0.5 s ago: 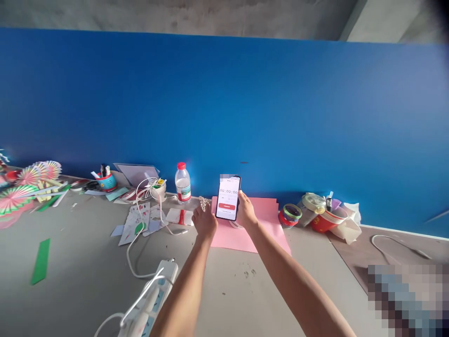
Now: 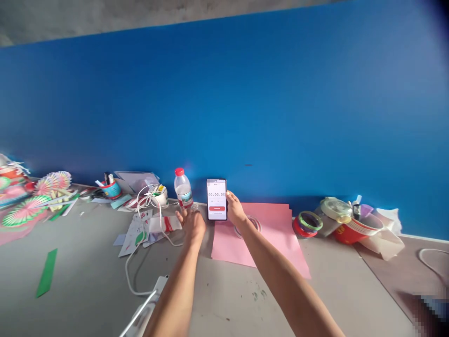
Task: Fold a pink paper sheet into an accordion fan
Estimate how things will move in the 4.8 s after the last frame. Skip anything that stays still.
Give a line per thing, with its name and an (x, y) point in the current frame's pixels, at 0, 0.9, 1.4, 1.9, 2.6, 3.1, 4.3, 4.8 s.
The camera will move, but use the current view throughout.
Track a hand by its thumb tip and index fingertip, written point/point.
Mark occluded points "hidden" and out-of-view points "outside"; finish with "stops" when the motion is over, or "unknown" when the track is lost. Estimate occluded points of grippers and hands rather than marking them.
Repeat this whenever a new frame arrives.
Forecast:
black smartphone: (217, 199) (203, 200) stops
pink paper sheet: (257, 238) (257, 238) (257, 238) (261, 254) (273, 286) outside outside outside
white tape roll: (249, 227) (249, 227) (249, 227) (249, 227) (252, 257) (267, 291) (376, 305) (376, 305)
white power bank with red band: (166, 224) (156, 219) stops
left hand: (198, 218)/(200, 214) (192, 214)/(193, 205) (211, 228)/(214, 217) (225, 263)/(231, 260) (226, 275)/(221, 250) (232, 318)/(239, 327) outside (218, 284)/(219, 280)
right hand: (226, 192)/(221, 193) (211, 192)/(208, 197) (237, 219)/(233, 220) (273, 273)/(265, 268) (292, 267)/(280, 268) (293, 327)/(280, 307) (390, 330)/(367, 312) outside

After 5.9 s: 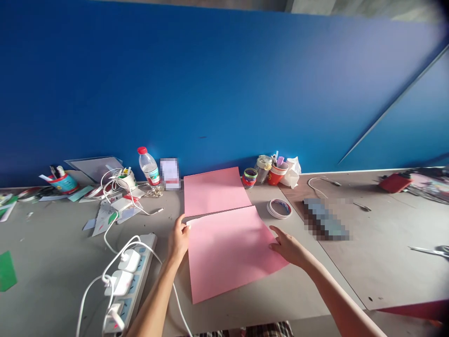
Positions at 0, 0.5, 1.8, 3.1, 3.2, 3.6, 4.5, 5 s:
pink paper sheet: (232, 250) (232, 248) (229, 245) (226, 247) (224, 251) (227, 243) (224, 232) (226, 227)
left hand: (189, 226)/(187, 214) (190, 226)/(187, 216) (194, 229)/(194, 218) (190, 231)/(189, 219) (190, 229)/(190, 217) (172, 218)/(184, 213) (228, 290)/(232, 249) (208, 262)/(222, 261)
right hand: (274, 242)/(270, 227) (209, 308)/(206, 258) unknown

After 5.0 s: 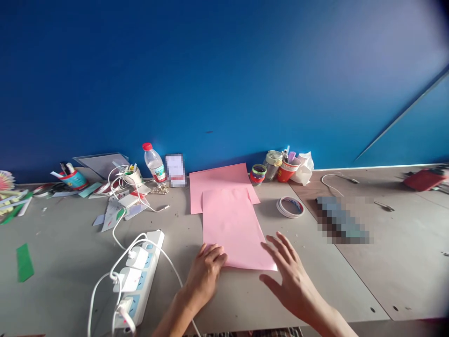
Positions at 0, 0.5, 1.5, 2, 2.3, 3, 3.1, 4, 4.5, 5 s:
left hand: (215, 262)/(229, 260) (219, 269)/(228, 262) (222, 270)/(230, 272) (223, 269)/(231, 273) (224, 270)/(231, 273) (215, 263)/(220, 271) (215, 263)/(221, 269) (212, 265)/(219, 270) (212, 266)/(218, 271) (207, 267)/(214, 272)
right hand: (262, 270)/(260, 245) (245, 264)/(240, 263) (245, 270)/(243, 275) (247, 271)/(244, 275) (246, 272)/(244, 275) (244, 263)/(243, 269) (244, 263)/(243, 268) (246, 262)/(245, 262) (259, 261)/(256, 260) (271, 261)/(267, 261)

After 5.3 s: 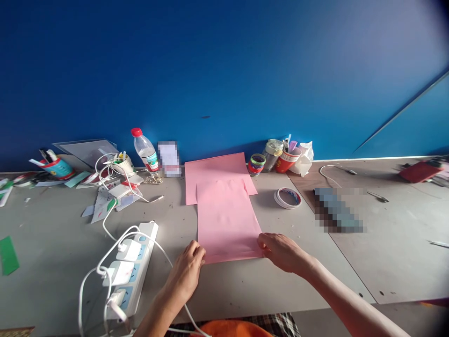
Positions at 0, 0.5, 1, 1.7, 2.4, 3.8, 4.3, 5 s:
left hand: (197, 258)/(205, 262) (197, 258)/(205, 261) (198, 260)/(207, 254) (220, 264)/(226, 267) (216, 276)/(223, 275) (216, 261)/(220, 266) (215, 260)/(220, 265) (216, 257)/(221, 262)
right hand: (268, 252)/(264, 252) (273, 251)/(269, 252) (274, 251)/(271, 252) (250, 258)/(248, 264) (245, 268)/(245, 276) (242, 262)/(241, 264) stops

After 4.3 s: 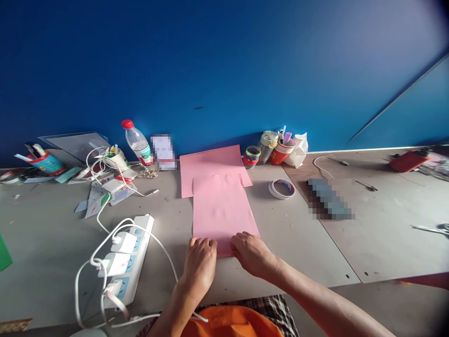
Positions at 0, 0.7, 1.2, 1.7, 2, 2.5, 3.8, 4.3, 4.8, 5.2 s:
left hand: (209, 249)/(215, 254) (210, 246)/(216, 252) (209, 249)/(212, 252) (201, 253)/(202, 254) stops
right hand: (236, 250)/(235, 251) (236, 249)/(236, 251) (251, 249)/(250, 252) (260, 248)/(260, 253) (264, 256)/(261, 254) (258, 247)/(253, 252) (251, 250)/(249, 251) (257, 248)/(257, 249) unknown

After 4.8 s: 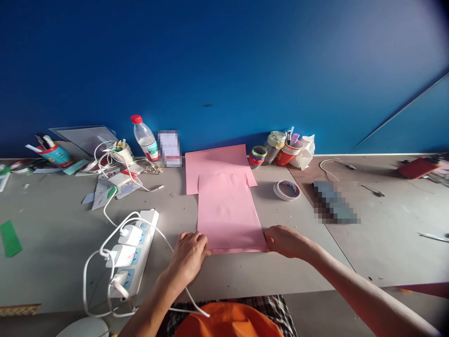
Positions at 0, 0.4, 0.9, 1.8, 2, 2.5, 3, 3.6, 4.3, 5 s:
left hand: (206, 249)/(205, 251) (205, 247)/(205, 250) (206, 249)/(205, 251) (217, 255)/(219, 253) (224, 253)/(226, 256) (228, 254)/(231, 259) (231, 251)/(231, 257) (230, 249)/(233, 250) (226, 251)/(232, 252) (214, 251)/(217, 249)

